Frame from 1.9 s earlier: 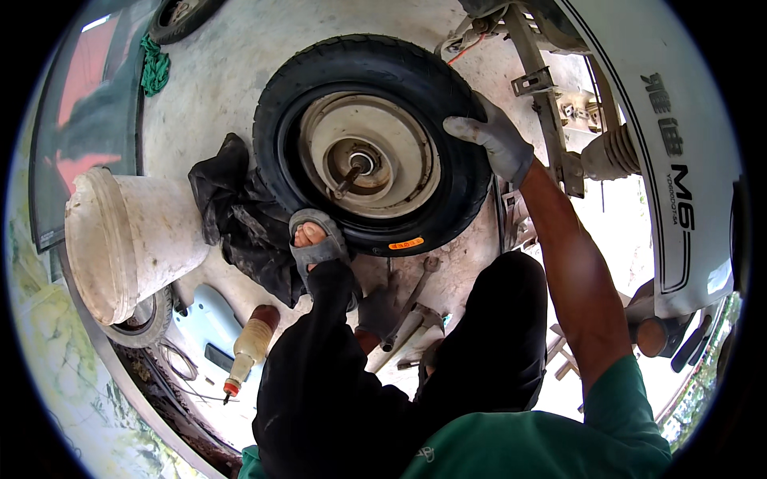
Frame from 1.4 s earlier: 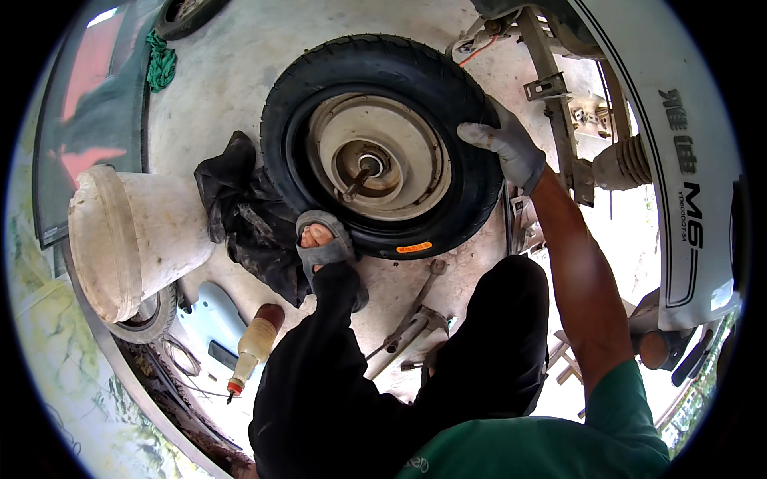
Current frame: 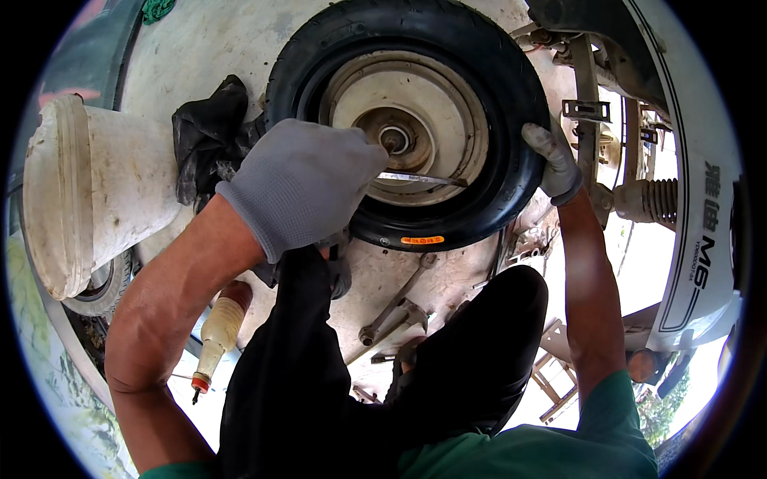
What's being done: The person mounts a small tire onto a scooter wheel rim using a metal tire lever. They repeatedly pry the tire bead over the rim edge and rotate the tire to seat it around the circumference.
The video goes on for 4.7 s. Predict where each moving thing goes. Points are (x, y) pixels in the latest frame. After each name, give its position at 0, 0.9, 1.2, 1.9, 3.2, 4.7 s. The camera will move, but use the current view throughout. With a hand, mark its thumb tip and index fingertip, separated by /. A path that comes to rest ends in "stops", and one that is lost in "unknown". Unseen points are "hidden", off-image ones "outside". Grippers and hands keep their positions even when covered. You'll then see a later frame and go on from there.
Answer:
black scooter tire on beige wheel rim: (405, 126) (417, 124) (419, 124) (426, 126) (425, 128) (410, 128)
metal tire lever with red handle: (389, 174) (417, 148) (419, 144) (421, 138) (424, 144) (338, 104)
left hand: (362, 177)/(363, 167) (405, 139)/(386, 120) (405, 134)/(393, 113) (406, 119)/(392, 114) (414, 132)/(398, 114) (320, 118)/(321, 124)
right hand: (541, 138)/(516, 97) (523, 131)/(508, 95) (525, 131)/(510, 99) (515, 136)/(506, 95) (515, 131)/(503, 93) (529, 132)/(498, 97)

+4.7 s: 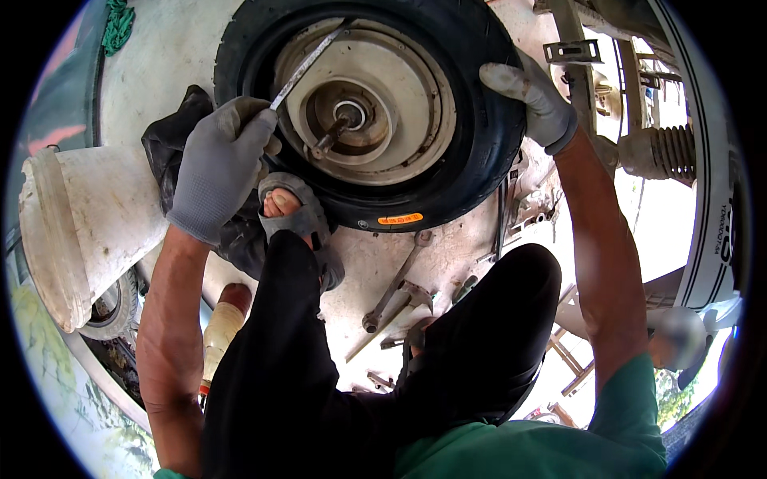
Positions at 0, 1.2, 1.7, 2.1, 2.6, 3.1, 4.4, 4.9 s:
black scooter tire on beige wheel rim: (369, 102) (378, 101) (371, 95) (372, 87) (364, 85) (366, 83) (367, 106) (368, 104)
metal tire lever with red handle: (284, 93) (271, 127) (223, 132) (216, 107) (217, 66) (253, 2) (272, 119) (268, 119)
left hand: (265, 112)/(272, 117) (265, 138)/(279, 140) (167, 136)/(204, 100) (110, 135)/(147, 100) (46, 127)/(135, 52) unknown
right hand: (504, 83)/(466, 50) (472, 107)/(436, 27) (473, 82)/(453, 31) (474, 87)/(454, 34) (472, 77)/(453, 30) (455, 78)/(438, 38) (489, 79)/(461, 24) (491, 82)/(462, 28)

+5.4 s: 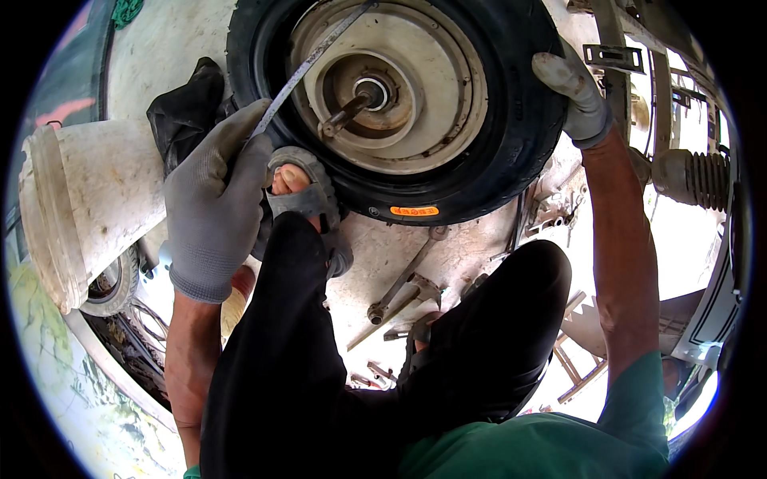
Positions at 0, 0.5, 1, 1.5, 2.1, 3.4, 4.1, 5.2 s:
black scooter tire on beige wheel rim: (393, 89) (392, 83) (392, 77) (395, 76) (386, 78) (391, 72) (392, 76) (390, 68)
metal tire lever with red handle: (285, 93) (223, 54) outside outside outside outside outside outside
left hand: (257, 142)/(260, 107) (122, 93)/(165, 32) unknown
right hand: (532, 78)/(499, 17) (531, 80)/(499, 22) (525, 82)/(496, 36) (517, 82)/(488, 39) (509, 69)/(497, 37) (480, 78)/(541, 55) (471, 72)/(523, 49) (472, 69)/(530, 40)

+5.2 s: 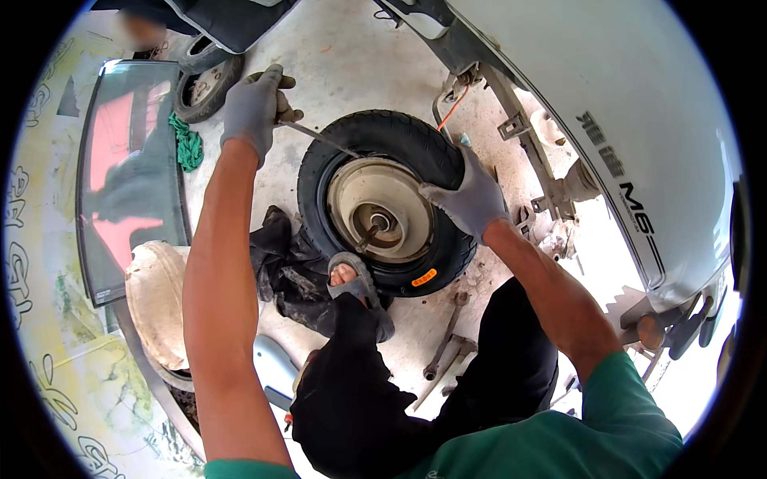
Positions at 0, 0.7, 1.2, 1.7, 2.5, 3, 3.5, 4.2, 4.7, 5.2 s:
metal tire lever with red handle: (306, 132) (297, 148) (292, 165) (308, 113) (312, 194) (352, 240) (367, 228) (379, 228) (380, 221) (386, 227)
left hand: (273, 68)/(287, 83) (246, 100)/(267, 105) (226, 131)/(248, 129) (281, 55)/(293, 67) (290, 199)/(301, 206) (326, 258)/(326, 252) (341, 234)/(338, 229) (360, 230)/(338, 231) (358, 226)/(337, 224) (368, 231)/(348, 225)
right hand: (429, 189)/(463, 145) (407, 165)/(438, 129) (410, 162)/(417, 140) (414, 159)/(418, 143) (417, 162)/(415, 144) (428, 158)/(420, 141) (428, 158)/(423, 147) (429, 161)/(423, 130) (421, 163)/(414, 131) (429, 168)/(422, 133)

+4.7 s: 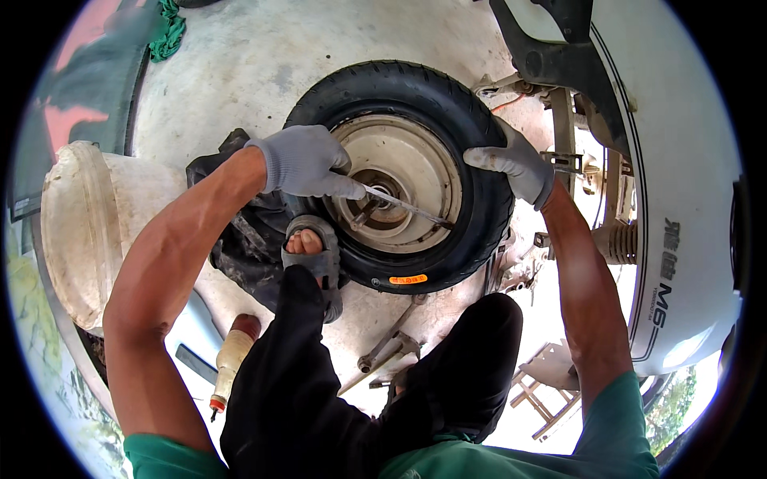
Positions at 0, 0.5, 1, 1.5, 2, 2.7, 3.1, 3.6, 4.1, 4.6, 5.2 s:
black scooter tire on beige wheel rim: (397, 178) (398, 181) (402, 180) (405, 182) (405, 184) (401, 183) (403, 188) (407, 186) (404, 187) (411, 188) (430, 194)
metal tire lever with red handle: (383, 196) (390, 207) (374, 226) (498, 247) (499, 291) (522, 277) (517, 290) (426, 280) (377, 258) hidden hidden
left hand: (358, 194)/(324, 180) (370, 205)/(341, 187) (366, 196)/(361, 201) (569, 346)/(495, 339) (593, 377)/(556, 362) (614, 366)/(595, 340) (597, 388)/(571, 363) (482, 370)/(450, 350) (354, 276)/(345, 266) (395, 228)/(390, 219) (417, 204)/(403, 196)
right hand: (468, 155)/(461, 113) (473, 163)/(469, 119) (469, 165)/(460, 125) (469, 171)/(462, 135) (466, 166)/(459, 139) (464, 150)/(482, 124) (458, 187)/(505, 153) (454, 181)/(498, 149) stops

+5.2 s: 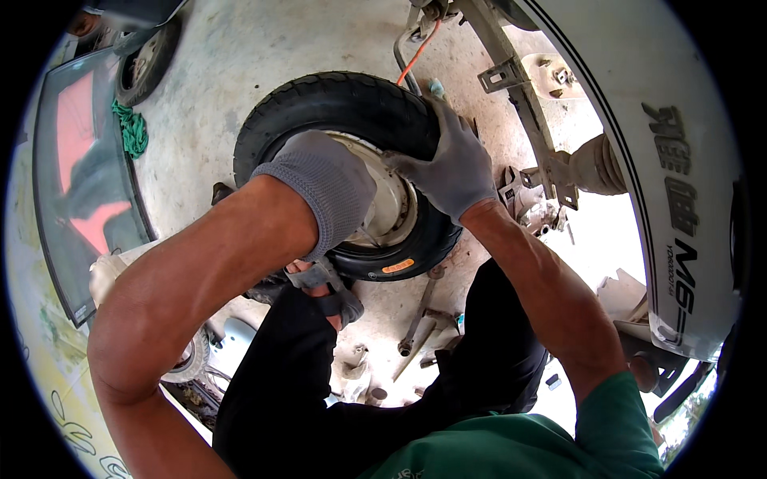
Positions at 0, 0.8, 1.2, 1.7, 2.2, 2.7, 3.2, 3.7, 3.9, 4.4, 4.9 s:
black scooter tire on beige wheel rim: (372, 180) (362, 190) (366, 192) (359, 188) (356, 190) (351, 184) (347, 187) (347, 187) (347, 189) (327, 175) (325, 174)
metal tire lever with red handle: hidden (369, 210) (369, 209) (370, 205) (371, 209) (335, 246) (335, 294) (369, 302) (385, 304) (317, 316) (272, 270)
left hand: (340, 204)/(332, 199) (354, 189)/(350, 172) (354, 185)/(350, 170) (361, 186)/(355, 166) (359, 181)/(357, 170) (323, 246)/(302, 241) (331, 319)/(318, 325) (368, 329)/(369, 337) (414, 336)/(414, 343) (317, 357)/(309, 335) (259, 290)/(256, 275)
right hand: (388, 161)/(436, 99) (394, 166)/(436, 105) (399, 167)/(439, 102) (399, 168)/(439, 102) (396, 167)/(437, 104) (402, 165)/(440, 107) (389, 155)/(427, 101) (385, 151)/(421, 98) (373, 145)/(414, 98) (354, 140)/(403, 99) (359, 137)/(406, 92)

